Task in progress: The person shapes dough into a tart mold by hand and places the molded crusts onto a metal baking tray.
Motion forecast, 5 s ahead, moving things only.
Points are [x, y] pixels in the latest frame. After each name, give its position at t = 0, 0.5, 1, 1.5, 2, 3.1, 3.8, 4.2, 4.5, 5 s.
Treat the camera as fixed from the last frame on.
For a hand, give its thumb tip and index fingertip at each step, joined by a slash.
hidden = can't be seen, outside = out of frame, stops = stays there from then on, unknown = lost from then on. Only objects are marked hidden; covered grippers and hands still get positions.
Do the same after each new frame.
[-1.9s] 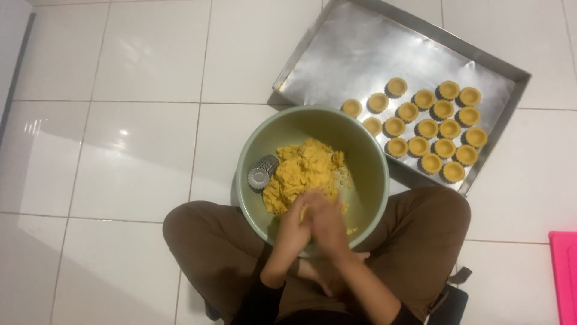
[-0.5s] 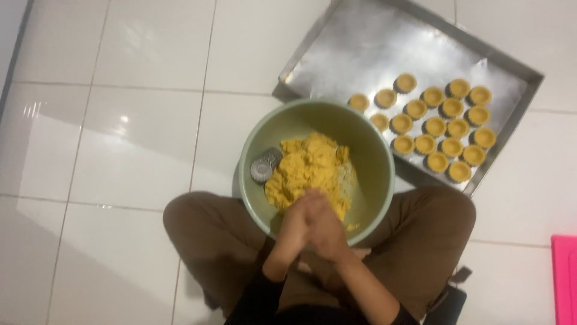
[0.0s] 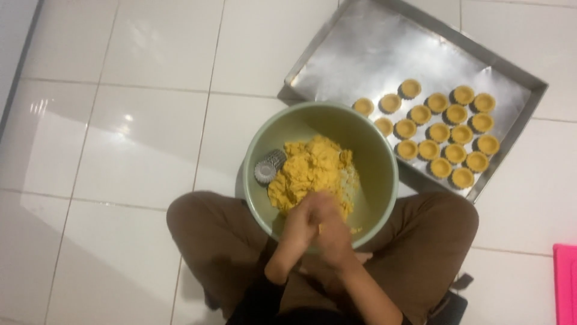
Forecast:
fluted tart mold lined with yellow dough: hidden [313, 214] [318, 216] [324, 218] [331, 219] hidden [332, 216] [333, 222] [323, 221] [324, 215]
left hand: [321, 207]/[326, 201] [319, 211]/[320, 203] [308, 190]/[323, 189] [319, 187]/[329, 188] [320, 187]/[332, 195] [324, 196]/[338, 197] [319, 196]/[329, 198] [322, 201]/[343, 198] [311, 192]/[320, 202] [325, 214]/[333, 195]
right hand: [324, 235]/[311, 206] [316, 241]/[311, 209] [355, 196]/[339, 174] [327, 204]/[322, 184] [337, 210]/[320, 187] [339, 199]/[322, 190] [345, 201]/[337, 186] [358, 189]/[321, 193] [328, 223]/[324, 201] [332, 215]/[337, 203]

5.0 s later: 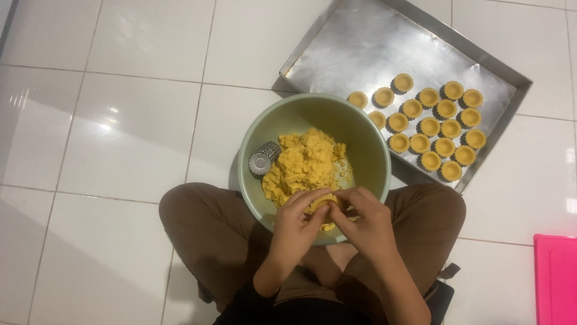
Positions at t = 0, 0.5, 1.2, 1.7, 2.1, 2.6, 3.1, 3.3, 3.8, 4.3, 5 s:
left hand: [323, 205]/[331, 187] [316, 206]/[328, 188] [324, 202]/[322, 189] [322, 204]/[327, 187] [317, 200]/[316, 193] [318, 199]/[307, 199] [322, 201]/[325, 183] stops
right hand: [330, 206]/[335, 195] [329, 206]/[329, 200] [329, 203]/[330, 181] [329, 204]/[333, 181] [324, 205]/[331, 180] [323, 198]/[324, 184] [329, 200]/[335, 181] [328, 205]/[333, 187] [327, 205]/[330, 196] stops

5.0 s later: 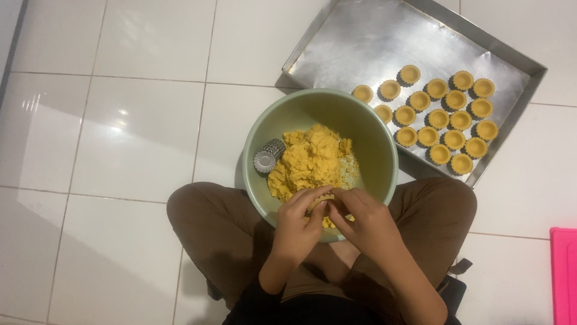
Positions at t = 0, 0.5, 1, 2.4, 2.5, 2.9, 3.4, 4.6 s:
fluted tart mold lined with yellow dough: [323, 202] [323, 203] [326, 202] [326, 216] [326, 217] [325, 197] [376, 63] [371, 75]
fluted metal tart mold: [264, 162] [264, 162] [264, 162] [264, 162] [264, 162] [264, 162] [268, 147] [284, 185]
left hand: [323, 202]/[332, 183] [324, 201]/[327, 189] [326, 199]/[326, 191] [307, 193]/[325, 196] [305, 190]/[326, 195] [303, 166]/[335, 182] [270, 158]/[271, 147] [274, 184]/[277, 180]
right hand: [330, 207]/[332, 197] [331, 206]/[334, 193] [332, 203]/[335, 189] [319, 214]/[307, 192] [316, 210]/[308, 196] [331, 224]/[311, 188] [362, 74]/[371, 55] [347, 209]/[347, 199]

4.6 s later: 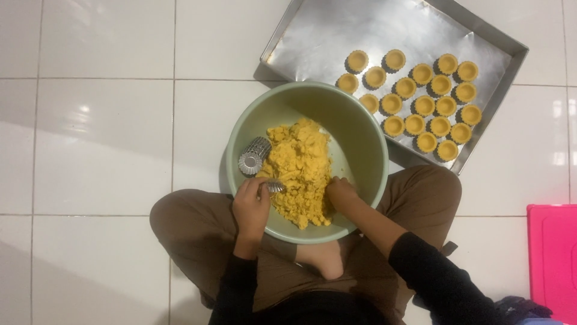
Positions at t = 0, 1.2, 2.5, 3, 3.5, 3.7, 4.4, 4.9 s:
fluted metal tart mold: [273, 187] [268, 187] [269, 186] [269, 187] [270, 187] [271, 186] [273, 196] [309, 196]
small lump of yellow dough: hidden hidden hidden [355, 196] hidden hidden hidden [334, 195]
left hand: [262, 186]/[266, 181] [261, 183]/[264, 180] [262, 183]/[265, 180] [263, 184]/[266, 181] [263, 183]/[265, 180] [264, 183]/[265, 181] [265, 186]/[262, 188] [300, 176]/[310, 183]
right hand: [337, 200]/[335, 189] [343, 221]/[342, 221] [347, 217]/[340, 210] [346, 204]/[341, 203] [345, 181]/[346, 201] [320, 208]/[326, 217] [334, 227]/[330, 218] [341, 168]/[339, 202]

